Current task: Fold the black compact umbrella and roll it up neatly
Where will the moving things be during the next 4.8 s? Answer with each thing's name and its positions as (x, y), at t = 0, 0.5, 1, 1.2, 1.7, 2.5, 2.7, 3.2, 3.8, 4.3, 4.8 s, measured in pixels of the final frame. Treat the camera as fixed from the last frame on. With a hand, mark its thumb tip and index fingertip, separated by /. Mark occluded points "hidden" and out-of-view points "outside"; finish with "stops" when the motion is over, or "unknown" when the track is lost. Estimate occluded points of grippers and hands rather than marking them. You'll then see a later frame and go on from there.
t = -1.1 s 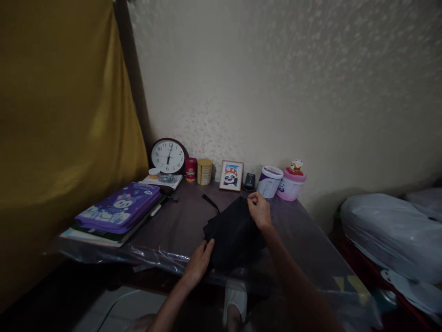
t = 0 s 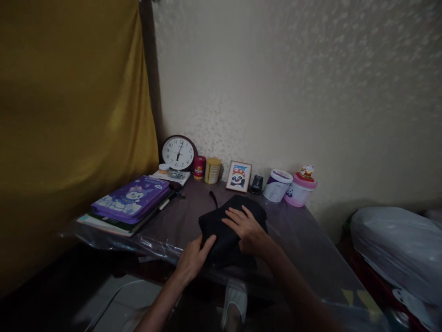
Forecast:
black compact umbrella: (229, 231) (228, 224) (221, 221) (221, 221) (220, 218) (226, 221) (227, 223) (236, 233) (224, 219) stops
left hand: (214, 236)/(213, 240) (205, 227)/(206, 241) (199, 223)/(201, 235) (199, 223)/(200, 236) (206, 228)/(206, 236) (221, 247)/(217, 233) (217, 238)/(217, 237) (217, 238)/(215, 255) (206, 226)/(209, 248) stops
right hand: (240, 239)/(223, 221) (264, 210)/(263, 202) unknown

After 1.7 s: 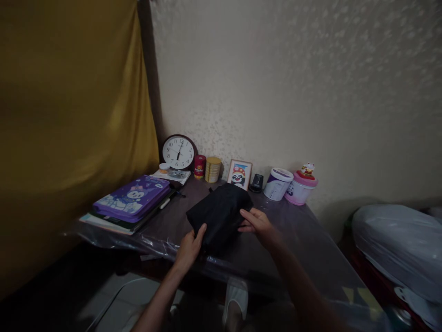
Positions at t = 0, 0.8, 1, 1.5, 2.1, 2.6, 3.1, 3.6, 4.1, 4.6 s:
black compact umbrella: (220, 217) (225, 219) (226, 221) (235, 231) (224, 217) (223, 216) (224, 219) stops
left hand: (205, 226)/(206, 234) (221, 245)/(217, 231) (217, 236)/(217, 235) (217, 236)/(214, 253) (205, 224)/(209, 246) (201, 221)/(204, 242) (203, 223)/(206, 244) (213, 233)/(215, 254) (224, 243)/(220, 233) (220, 238)/(216, 253)
right hand: (241, 211)/(242, 216) (241, 208)/(242, 216) (241, 209)/(239, 216) (254, 206)/(250, 201) (260, 207)/(259, 211) (253, 213)/(250, 213) (251, 210)/(248, 209) (243, 206)/(242, 210) (238, 214)/(234, 208) (250, 210)/(247, 201)

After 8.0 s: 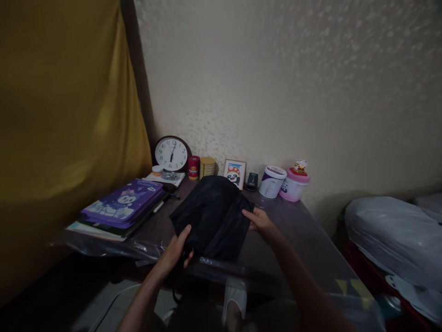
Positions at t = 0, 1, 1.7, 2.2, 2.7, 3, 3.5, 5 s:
black compact umbrella: (211, 219) (215, 222) (217, 225) (209, 218) (204, 215) (208, 218) (217, 220) (231, 219)
left hand: (191, 226)/(193, 254) (210, 245)/(204, 257) (207, 240)/(204, 263) (192, 229)/(193, 257) (188, 228)/(191, 255) (200, 232)/(201, 251) (213, 238)/(213, 252) (235, 261)/(228, 252)
right hand: (243, 211)/(240, 212) (236, 207)/(232, 205) (244, 199)/(238, 193) (248, 206)/(250, 205) (243, 213)/(247, 213) (233, 209)/(234, 204) (237, 203)/(242, 198) (244, 203)/(243, 199)

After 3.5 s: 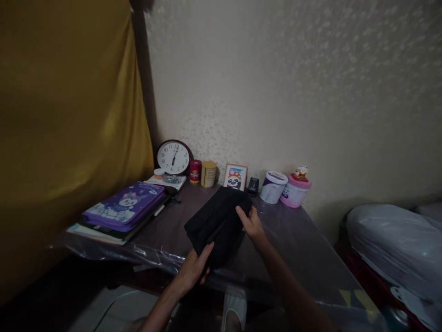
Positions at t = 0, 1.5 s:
black compact umbrella: (218, 225) (232, 224)
left hand: (213, 243)/(213, 257) (236, 267)/(229, 258)

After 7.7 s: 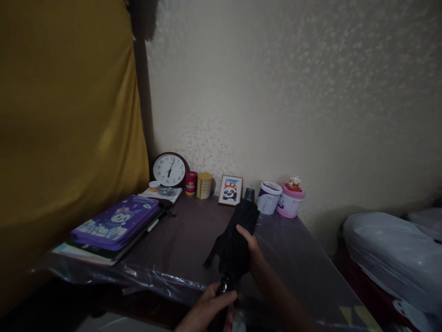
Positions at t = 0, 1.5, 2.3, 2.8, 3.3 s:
black compact umbrella: (236, 243) (234, 249) (237, 239) (232, 240) (227, 240)
right hand: (238, 226)/(232, 229) (233, 233)/(232, 233) (230, 232)/(234, 224) (223, 236)/(229, 226) (218, 238)/(222, 230)

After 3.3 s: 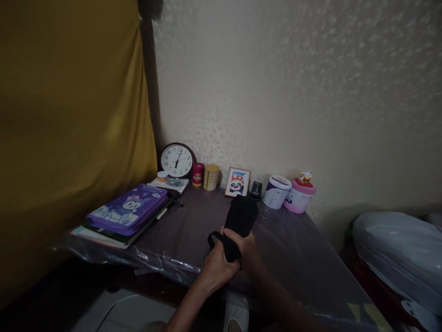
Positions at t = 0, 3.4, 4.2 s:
black compact umbrella: (236, 232) (224, 249) (211, 245)
left hand: (238, 259)/(227, 232) (225, 267)/(227, 254) (217, 255)/(219, 249)

